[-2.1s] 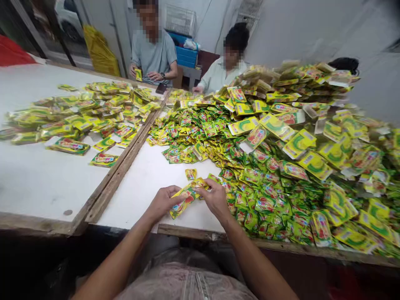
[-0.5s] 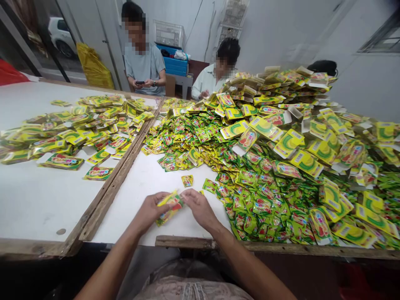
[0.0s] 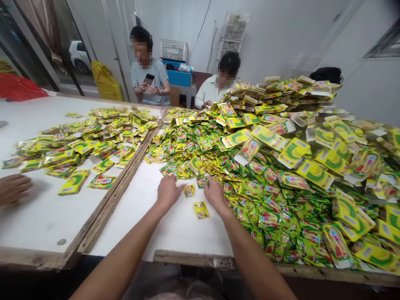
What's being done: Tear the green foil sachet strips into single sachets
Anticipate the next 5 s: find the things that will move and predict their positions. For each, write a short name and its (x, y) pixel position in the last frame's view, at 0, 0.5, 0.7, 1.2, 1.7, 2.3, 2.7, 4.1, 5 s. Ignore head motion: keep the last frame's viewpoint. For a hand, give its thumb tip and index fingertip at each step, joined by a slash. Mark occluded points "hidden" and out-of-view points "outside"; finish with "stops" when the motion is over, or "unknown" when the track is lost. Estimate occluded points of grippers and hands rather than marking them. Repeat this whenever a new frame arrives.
yellow-green carton: hidden hidden hidden hidden (200, 164) (189, 182) (185, 182) (188, 204) (186, 209)
bunch of green and yellow sachets: (202, 180) (202, 180) (193, 189) (196, 191) (206, 185) (193, 195) (192, 197) (197, 189) (196, 196)
left hand: (183, 184)/(177, 183) (192, 190)/(186, 188) (192, 190)/(188, 190) (199, 194)/(192, 187) (196, 163)/(191, 159) (183, 183)/(182, 175) (183, 186)/(179, 175) (189, 202)/(187, 194) (185, 204)/(186, 195)
right hand: (205, 186)/(203, 182) (203, 183)/(202, 182) (196, 190)/(198, 192) (197, 186)/(194, 187) (204, 183)/(204, 182) (201, 198)/(189, 191) (198, 198)/(189, 196) (195, 188)/(196, 187) (191, 197)/(190, 196)

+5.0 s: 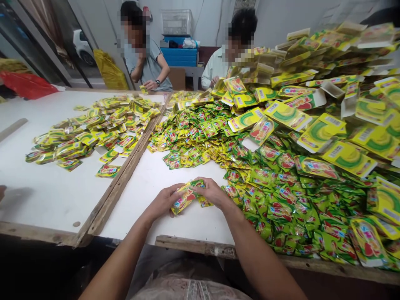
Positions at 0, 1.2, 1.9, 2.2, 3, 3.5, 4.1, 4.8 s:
yellow-green carton: (184, 199) (181, 191) (156, 187) (139, 183) (79, 169) stops
bunch of yellow sachets: (206, 201) (206, 201) (206, 201) (199, 196) (206, 173) (208, 176) (204, 169) (201, 176)
left hand: (185, 193)/(188, 184) (186, 188)/(185, 181) (158, 182)/(159, 176) unknown
right hand: (191, 187)/(191, 185) (192, 182)/(190, 177) (195, 195)/(199, 185) (201, 207)/(201, 191) (205, 173)/(204, 174) (207, 171)/(207, 174) (207, 169)/(208, 170) (202, 173)/(200, 172)

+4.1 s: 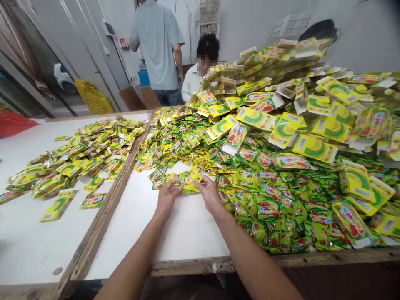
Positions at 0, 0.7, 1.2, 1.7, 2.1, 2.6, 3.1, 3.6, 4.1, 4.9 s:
yellow-green carton: (234, 138) (234, 138) (234, 138) (196, 175) (159, 210) (172, 223) (167, 216) (170, 210) (166, 211) (87, 197)
bunch of yellow sachets: (191, 181) (188, 188) (204, 178) (196, 181) (187, 190) (188, 189) (184, 197) (181, 193) hidden hidden
left hand: (184, 185)/(180, 181) (185, 185)/(180, 188) (210, 160)/(200, 162) unknown
right hand: (192, 180)/(195, 180) (188, 185)/(187, 184) (198, 177)/(201, 172) (195, 184)/(194, 178) (189, 190)/(187, 184) (188, 188)/(187, 182) (181, 201)/(180, 196) (180, 193)/(181, 191) (177, 197)/(178, 199) (191, 194)/(189, 188)

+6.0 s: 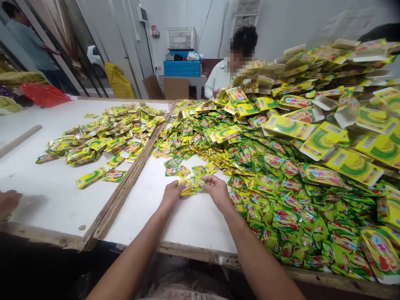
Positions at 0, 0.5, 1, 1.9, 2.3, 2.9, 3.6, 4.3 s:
yellow-green carton: (226, 133) (226, 133) (227, 133) (193, 191) (187, 195) (188, 197) (184, 194) (180, 195)
bunch of green and yellow sachets: (193, 185) (195, 184) (210, 176) (203, 187) (206, 178) (201, 184) hidden hidden
left hand: (190, 181)/(185, 187) (199, 184)/(195, 180) (219, 151)/(213, 134) (189, 182)/(186, 176) (186, 191)/(183, 189) (191, 191)/(188, 188) (188, 186)/(186, 185) (185, 186)/(183, 185)
right hand: (199, 183)/(201, 180) (197, 183)/(199, 175) (210, 175)/(210, 171) (197, 187)/(195, 182) (205, 178)/(208, 173) (198, 186)/(197, 179) (196, 183)/(196, 186) (188, 187)/(184, 190)

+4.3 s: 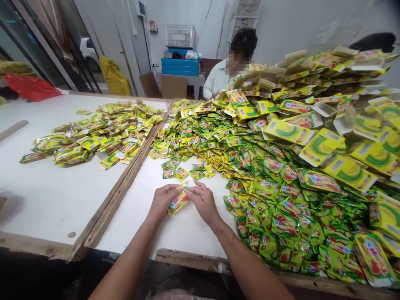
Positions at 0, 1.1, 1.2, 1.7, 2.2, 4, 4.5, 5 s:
yellow-green carton: (179, 200) (99, 183) (99, 183) (99, 183) hidden hidden hidden hidden
yellow-green carton: (323, 148) (323, 148) (323, 148) (323, 148) (323, 148) (323, 148) (273, 163) (231, 176)
yellow-green carton: (288, 133) (288, 133) (288, 133) (288, 133) (288, 133) (288, 133) (288, 133) (243, 157)
bunch of green and yellow sachets: hidden (209, 176) (208, 176) (196, 194) (194, 179) (192, 184) hidden hidden
left hand: (184, 191)/(182, 189) (165, 173)/(166, 175) (169, 171)/(169, 173) (195, 172)/(190, 171) (192, 179)/(185, 173) (193, 190)/(182, 184) (189, 192)/(185, 193) (187, 197)/(183, 198)
right hand: (187, 191)/(183, 194) (214, 178)/(208, 170) (214, 177)/(208, 170) (196, 186)/(201, 182) (200, 178)/(200, 179) (189, 183)/(188, 181) unknown

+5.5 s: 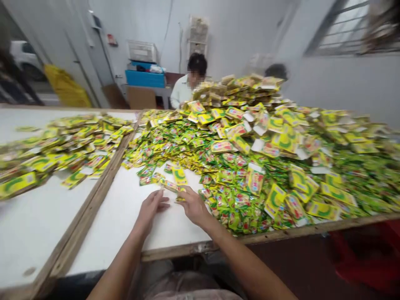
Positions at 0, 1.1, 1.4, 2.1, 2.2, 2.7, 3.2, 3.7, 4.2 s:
yellow-green carton: (171, 186) (165, 215) (163, 218) (160, 218) (161, 219) (159, 214) (160, 216) (157, 222) (59, 198)
left hand: (165, 191)/(165, 192) (168, 214)/(164, 214) (167, 213)/(164, 214) (164, 213)/(160, 213) (164, 213)/(161, 213) (161, 209)/(162, 206) (162, 210)/(161, 206) (162, 210)/(162, 208) (84, 195)/(63, 196)
right hand: (177, 200)/(173, 198) (181, 200)/(181, 197) (177, 197)/(177, 192) (176, 202)/(175, 199) (175, 204)/(175, 202) (174, 201)/(176, 203) (171, 204)/(172, 205) (163, 215)/(163, 214) (202, 204)/(198, 190)

